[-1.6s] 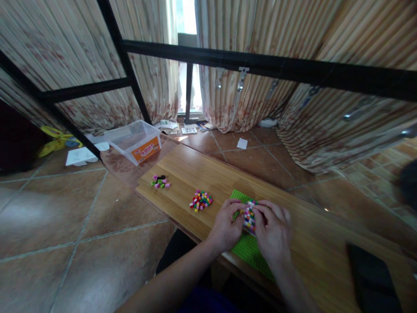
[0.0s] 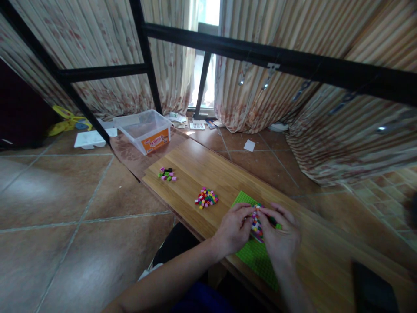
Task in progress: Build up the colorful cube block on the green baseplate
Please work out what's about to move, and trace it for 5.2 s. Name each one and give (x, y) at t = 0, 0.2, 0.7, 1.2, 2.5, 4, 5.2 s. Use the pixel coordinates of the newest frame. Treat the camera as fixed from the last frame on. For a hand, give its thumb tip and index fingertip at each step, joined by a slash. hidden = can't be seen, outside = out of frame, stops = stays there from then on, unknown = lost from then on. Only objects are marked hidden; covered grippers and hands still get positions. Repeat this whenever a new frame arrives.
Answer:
left hand: (253, 219)/(264, 214) (253, 218)/(265, 215) (252, 217)/(262, 213) (252, 216)/(262, 214) (218, 201)/(217, 202) (274, 236)/(272, 247) (254, 202)/(261, 200)
right hand: (261, 212)/(260, 211) (259, 216)/(258, 211) (259, 216)/(255, 210) (259, 215)/(254, 210) (280, 257)/(274, 246) (271, 242)/(268, 235) (262, 217)/(260, 212)

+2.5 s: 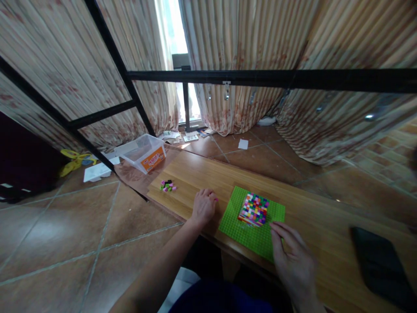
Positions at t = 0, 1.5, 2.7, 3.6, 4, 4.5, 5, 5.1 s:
left hand: (216, 199)/(217, 201) (259, 214)/(261, 224) (246, 193)/(253, 190) (246, 195)/(253, 193) (204, 198)/(208, 192) (203, 204)/(206, 200) (208, 204)/(212, 203) (209, 204)/(213, 204)
right hand: (274, 233)/(269, 226) (260, 220)/(257, 216) (253, 204)/(252, 200) (254, 205)/(250, 200) (261, 217)/(258, 208) (252, 234)/(249, 225) (248, 236)/(245, 229) (248, 236)/(245, 229)

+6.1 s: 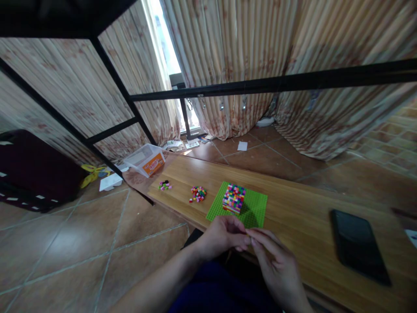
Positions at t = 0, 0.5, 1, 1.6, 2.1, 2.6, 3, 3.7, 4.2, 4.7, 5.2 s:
small yellow brick: (246, 228) (260, 240) (275, 253) (234, 189) (235, 192) hidden hidden hidden hidden hidden hidden
small white brick: hidden hidden hidden hidden hidden hidden hidden hidden (205, 207) (211, 208) (218, 209)
left hand: (255, 243)/(245, 234) (300, 310)/(277, 282) (225, 217)/(222, 200) (229, 216)/(230, 198) (229, 216)/(230, 198) (228, 216)/(229, 198) (225, 215)/(228, 198) (192, 203)/(195, 202) (205, 209)/(207, 211) (216, 214)/(221, 221) (223, 214)/(225, 222)
right hand: (253, 241)/(244, 234) (284, 298)/(274, 284) (278, 257)/(274, 250) (235, 190)/(234, 191) (236, 192)/(237, 192) (234, 190)/(237, 192) (234, 190)/(237, 190) (226, 219)/(225, 217) (214, 216)/(212, 211) (220, 219)/(215, 216) (223, 220)/(218, 210)

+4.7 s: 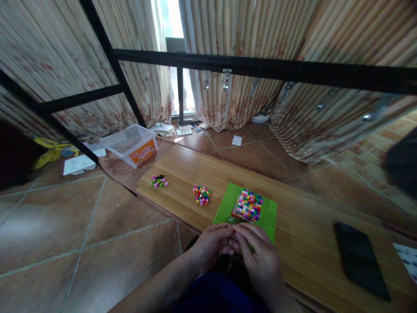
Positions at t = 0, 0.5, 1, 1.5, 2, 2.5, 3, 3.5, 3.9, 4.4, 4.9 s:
small white brick: (227, 220) (237, 223) (248, 226) (252, 199) (251, 200) hidden hidden hidden hidden hidden hidden
small red brick: hidden hidden hidden hidden hidden hidden hidden (232, 245) (244, 245) (262, 238) (262, 231)
left hand: (236, 230)/(238, 236) (247, 232)/(243, 238) (251, 223)/(247, 236) (243, 208)/(243, 206) (241, 210)/(242, 208) (239, 213)/(240, 214) (239, 214)/(239, 214) (232, 220)/(246, 233) (250, 227)/(258, 236) (266, 238)/(265, 246) (267, 229)/(265, 240)
right hand: (238, 235)/(231, 230) (243, 236)/(235, 224) (251, 229)/(248, 226) (255, 201)/(253, 198) (255, 201)/(255, 196) (256, 207)/(251, 201) (257, 205)/(250, 199) (239, 250)/(235, 242) (247, 250)/(243, 243) (263, 245)/(258, 233) (266, 237)/(262, 231)

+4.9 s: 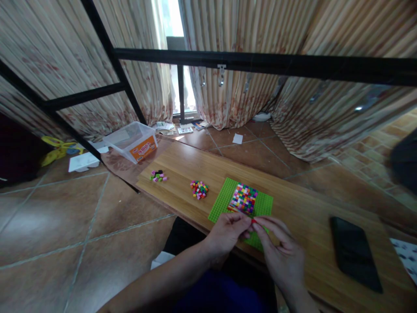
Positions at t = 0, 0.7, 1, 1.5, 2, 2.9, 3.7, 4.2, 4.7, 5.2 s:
small red brick: (253, 221) (248, 193) (250, 195) hidden hidden hidden hidden hidden hidden hidden
small orange-yellow brick: hidden hidden hidden hidden hidden hidden (230, 213) (244, 218) (256, 196) (249, 194)
left hand: (257, 218)/(255, 230) (241, 189)/(243, 183) (241, 190)/(244, 183) (241, 189)/(244, 184) (240, 189)/(243, 183) (201, 199)/(201, 198) (232, 215)/(230, 215) (248, 222)/(246, 223) (238, 202)/(237, 201) (233, 201)/(234, 199)
right hand: (257, 227)/(254, 222) (250, 195)/(248, 193) (251, 197)/(250, 194) (250, 201)/(248, 194) (250, 200)/(247, 194) (249, 232)/(248, 225) (239, 225)/(233, 215) (249, 225)/(242, 219) (258, 198)/(254, 196) (252, 196)/(250, 195)

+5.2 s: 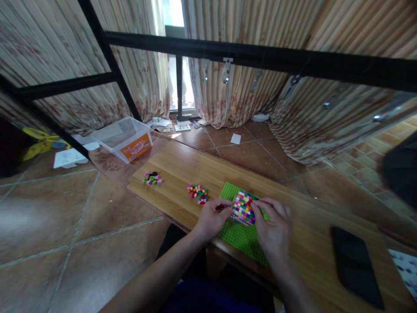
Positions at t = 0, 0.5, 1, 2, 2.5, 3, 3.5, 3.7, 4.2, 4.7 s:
small pink brick: hidden hidden hidden (248, 235) (253, 233) (255, 235) (258, 206) (256, 205) (261, 201) (257, 200)
left hand: (234, 210)/(235, 208) (234, 212)/(236, 209) (234, 212)/(235, 210) (256, 231)/(253, 223) (257, 229)/(257, 225) (263, 238)/(254, 224) (234, 207)/(235, 199) (235, 204)/(236, 197) (235, 206)/(236, 200) (236, 207)/(238, 203)
right hand: (255, 206)/(252, 204) (253, 207)/(251, 202) (252, 210)/(250, 202) (252, 239)/(248, 229) (254, 239)/(252, 235) (257, 242)/(253, 236) (260, 207)/(256, 204) (258, 208)/(255, 204) (260, 205)/(262, 201) (256, 201)/(257, 199)

